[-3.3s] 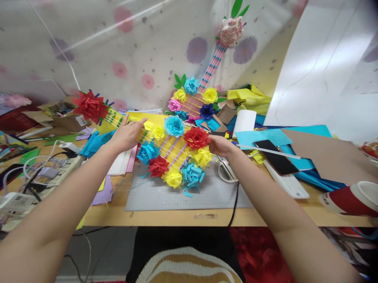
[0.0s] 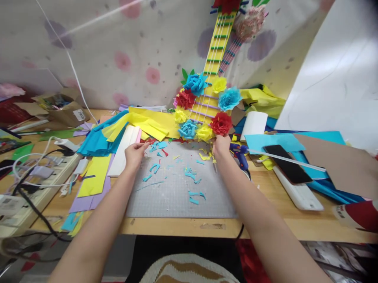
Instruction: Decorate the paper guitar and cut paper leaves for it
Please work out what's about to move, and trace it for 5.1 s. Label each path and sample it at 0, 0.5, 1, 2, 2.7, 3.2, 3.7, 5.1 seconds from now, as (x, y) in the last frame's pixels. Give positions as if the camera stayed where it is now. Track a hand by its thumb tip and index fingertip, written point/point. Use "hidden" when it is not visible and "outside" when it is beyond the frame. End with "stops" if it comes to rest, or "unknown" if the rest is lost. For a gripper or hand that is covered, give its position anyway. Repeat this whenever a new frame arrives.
yellow paper guitar with flowers: (208, 86) (190, 98) (188, 93) stops
yellow paper sheet: (159, 124) (159, 124) (159, 124) (159, 124) (159, 124) (149, 119) (152, 125) (131, 161)
folded white and pink paper stack: (124, 149) (124, 149) (126, 149) (117, 142) (108, 140) stops
left hand: (149, 143)/(146, 146) (136, 152)/(134, 147) (131, 160)/(123, 150) (116, 151)/(110, 141) (125, 147)/(125, 138) (160, 137)/(162, 122) (145, 133)/(148, 129) (151, 143)/(151, 143)
right hand: (214, 132)/(215, 123) (205, 136)/(206, 129) unknown

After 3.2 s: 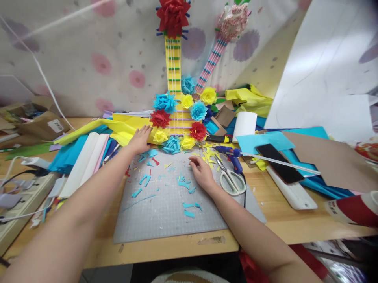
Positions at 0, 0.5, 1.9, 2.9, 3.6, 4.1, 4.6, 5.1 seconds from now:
yellow paper sheet: (133, 130) (138, 135) (117, 177) stops
left hand: (150, 145)/(151, 128) (133, 142)/(137, 137) (140, 153)/(141, 152) (135, 143)/(136, 138) (134, 143)/(133, 142) (128, 121)/(130, 119) (145, 134)/(146, 134) (146, 151)/(145, 146)

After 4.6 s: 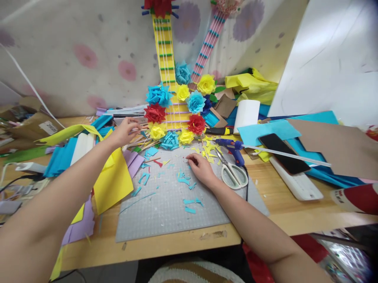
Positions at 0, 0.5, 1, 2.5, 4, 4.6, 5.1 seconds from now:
yellow paper sheet: (112, 179) (112, 179) (112, 179) (110, 181) (109, 180) (103, 184) (105, 183)
small purple paper piece: (133, 161) (133, 161) (133, 161) (134, 165) (137, 168) stops
left hand: (139, 131)/(141, 131) (142, 149)/(141, 143) (141, 145)/(139, 144) (131, 160)/(123, 146) (130, 153)/(126, 144) (122, 164)/(118, 143) unknown

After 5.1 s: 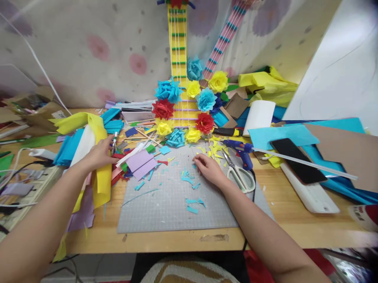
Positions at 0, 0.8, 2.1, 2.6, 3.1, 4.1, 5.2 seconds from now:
thin wooden stick: hidden hidden hidden (147, 131) (195, 158) (197, 156) (198, 155)

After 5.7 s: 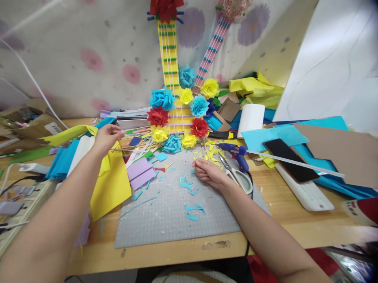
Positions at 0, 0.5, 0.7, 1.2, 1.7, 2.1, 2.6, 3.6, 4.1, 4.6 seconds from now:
yellow paper sheet: (111, 182) (111, 182) (110, 173) (104, 162) (111, 171) stops
small purple paper piece: (141, 173) (133, 167) (131, 164) (127, 158) (124, 154) stops
thin wooden stick: (195, 160) (195, 160) (195, 161) (195, 161) (195, 161) (205, 153) (207, 156) (212, 156) (215, 157) (196, 165)
left hand: (125, 134)/(121, 130) (159, 170)/(156, 157) (144, 161)/(146, 152) (131, 146)/(132, 139) (152, 153)/(153, 147) (153, 154)/(156, 153) (210, 189)/(204, 171) (177, 180)/(177, 167) (215, 169)/(211, 155) (153, 177)/(146, 164)
right hand: (195, 161)/(195, 166) (195, 161)/(195, 167) (195, 161)/(195, 167) (195, 161)/(195, 166) (195, 161)/(195, 166) (205, 156)/(208, 165) (215, 151)/(212, 162) (220, 146)/(216, 159) (227, 148)/(223, 158) (205, 154)/(206, 164)

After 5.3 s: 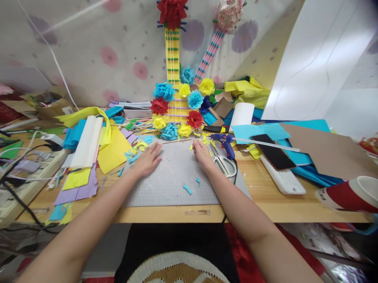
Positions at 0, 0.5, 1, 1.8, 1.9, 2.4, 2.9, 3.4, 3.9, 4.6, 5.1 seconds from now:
thin wooden stick: (177, 141) (178, 141) (178, 142) (175, 149) (175, 150) (175, 149) (175, 149) (174, 149) (181, 146) (183, 150) (189, 150)
left hand: (160, 157)/(161, 145) (201, 177)/(194, 156) (171, 146)/(173, 140) (174, 144)/(175, 144) (175, 145)/(176, 145) (178, 150)/(180, 146) (177, 150)/(179, 146) (173, 144)/(174, 141) (180, 150)/(182, 146) (183, 155)/(183, 154) (179, 169)/(176, 154)
right hand: (194, 139)/(194, 148) (194, 139)/(193, 145) (185, 142)/(184, 144) (176, 156)/(176, 159) (176, 156)/(175, 157) (179, 159)/(175, 154) (178, 161)/(176, 154) (179, 160)/(177, 154) (184, 151)/(185, 149) (181, 147)/(184, 148) (193, 142)/(195, 143)

